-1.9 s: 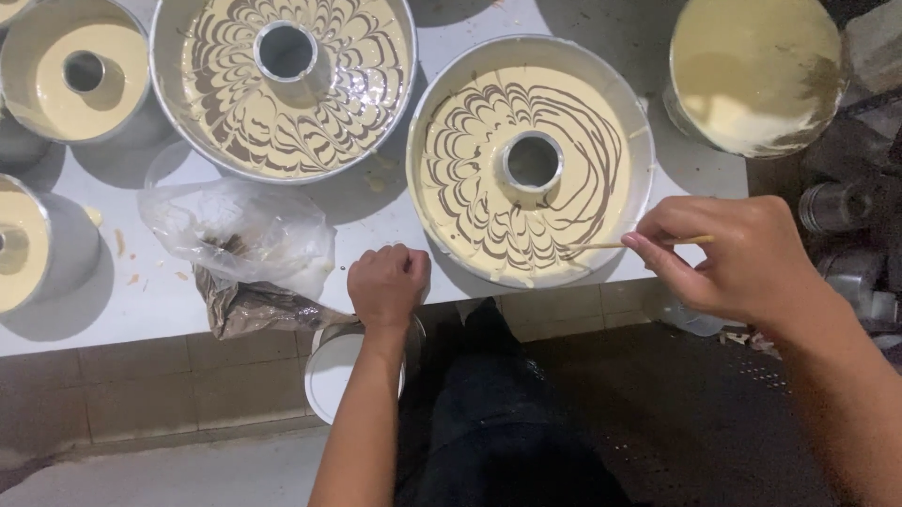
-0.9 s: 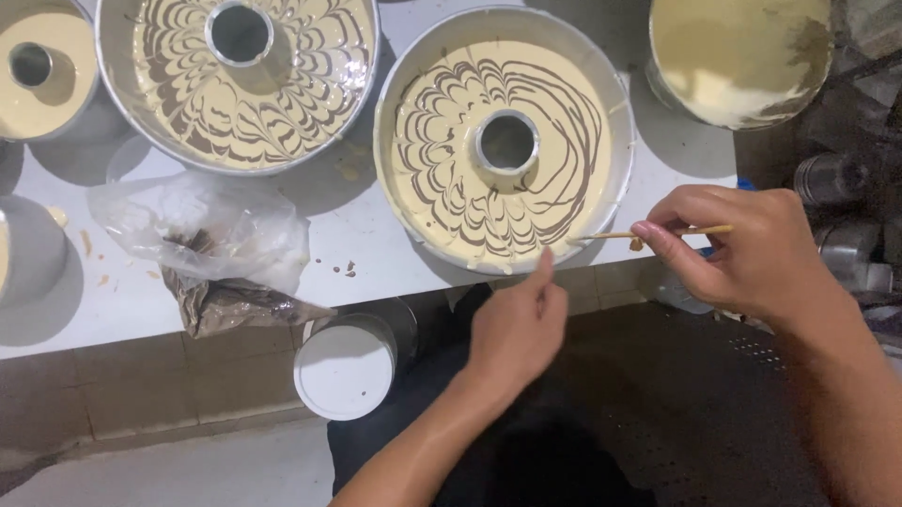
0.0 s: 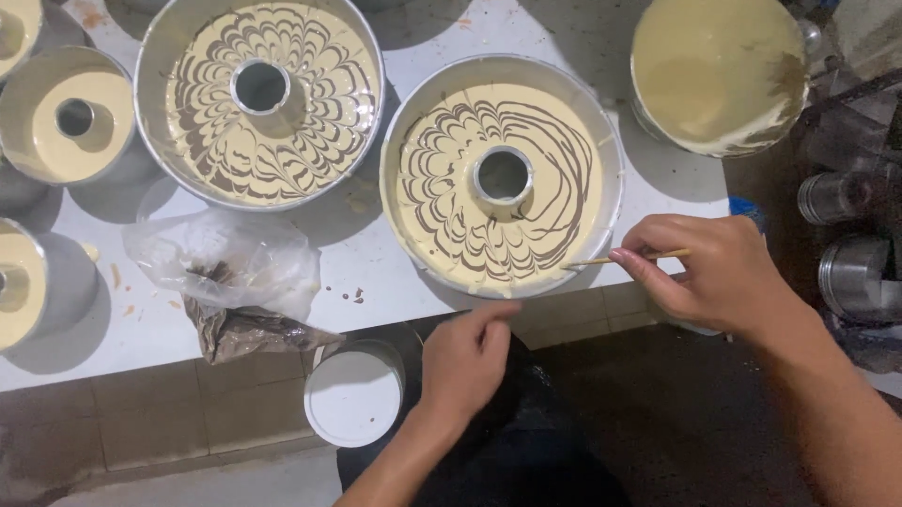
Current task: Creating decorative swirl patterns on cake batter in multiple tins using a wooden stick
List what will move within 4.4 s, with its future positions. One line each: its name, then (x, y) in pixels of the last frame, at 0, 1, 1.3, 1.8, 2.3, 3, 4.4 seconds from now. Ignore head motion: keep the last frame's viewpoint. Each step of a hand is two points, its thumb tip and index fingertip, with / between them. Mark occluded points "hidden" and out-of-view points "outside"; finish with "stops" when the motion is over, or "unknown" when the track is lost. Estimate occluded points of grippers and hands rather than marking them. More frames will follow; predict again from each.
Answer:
thin wooden stick: (629, 258) (586, 217) (634, 224) (541, 194) (538, 187) (564, 189) hidden
left hand: (492, 325)/(516, 308) (428, 405)/(456, 416) (410, 415)/(436, 426) (405, 427)/(431, 439) (530, 287)/(516, 252) (556, 381)/(566, 358) (413, 362)/(395, 318)
right hand: (620, 252)/(629, 260) (586, 204)/(597, 215) (636, 213)/(649, 226) (546, 190)/(555, 201) (547, 181)/(549, 193) (542, 202)/(565, 191) (570, 370)/(558, 362)

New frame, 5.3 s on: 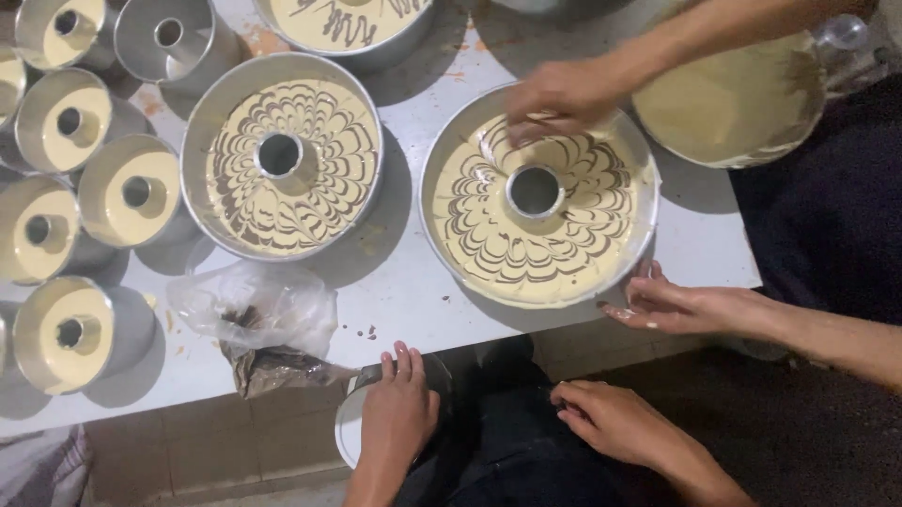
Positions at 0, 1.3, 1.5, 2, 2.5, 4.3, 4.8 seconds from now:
left hand: (429, 393)/(412, 350) (427, 390)/(416, 344) (424, 387)/(418, 342) (419, 382)/(414, 346) (453, 296)/(466, 301) unknown
right hand: (561, 416)/(554, 411) (591, 440)/(580, 424) (556, 464)/(546, 443) (488, 439)/(483, 428) (626, 384)/(605, 365) (733, 110)/(717, 101) unknown

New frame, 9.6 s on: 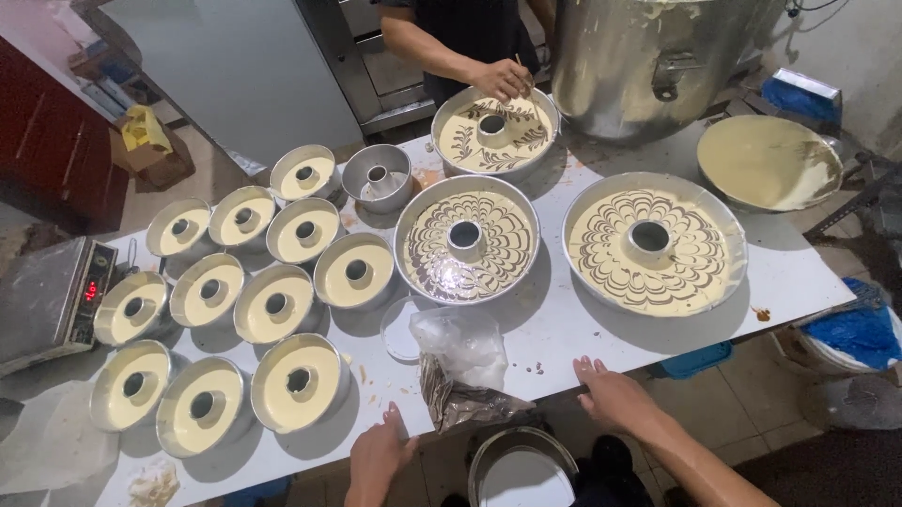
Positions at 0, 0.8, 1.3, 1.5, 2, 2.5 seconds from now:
left hand: (416, 441)/(390, 405) (418, 440)/(391, 406) (432, 438)/(409, 406) (426, 443)/(408, 407) (418, 443)/(402, 403) (412, 446)/(391, 405)
right hand: (588, 399)/(576, 362) (588, 398)/(577, 363) (608, 400)/(598, 357) (598, 396)/(601, 350) (588, 411)/(589, 361) (583, 396)/(576, 350)

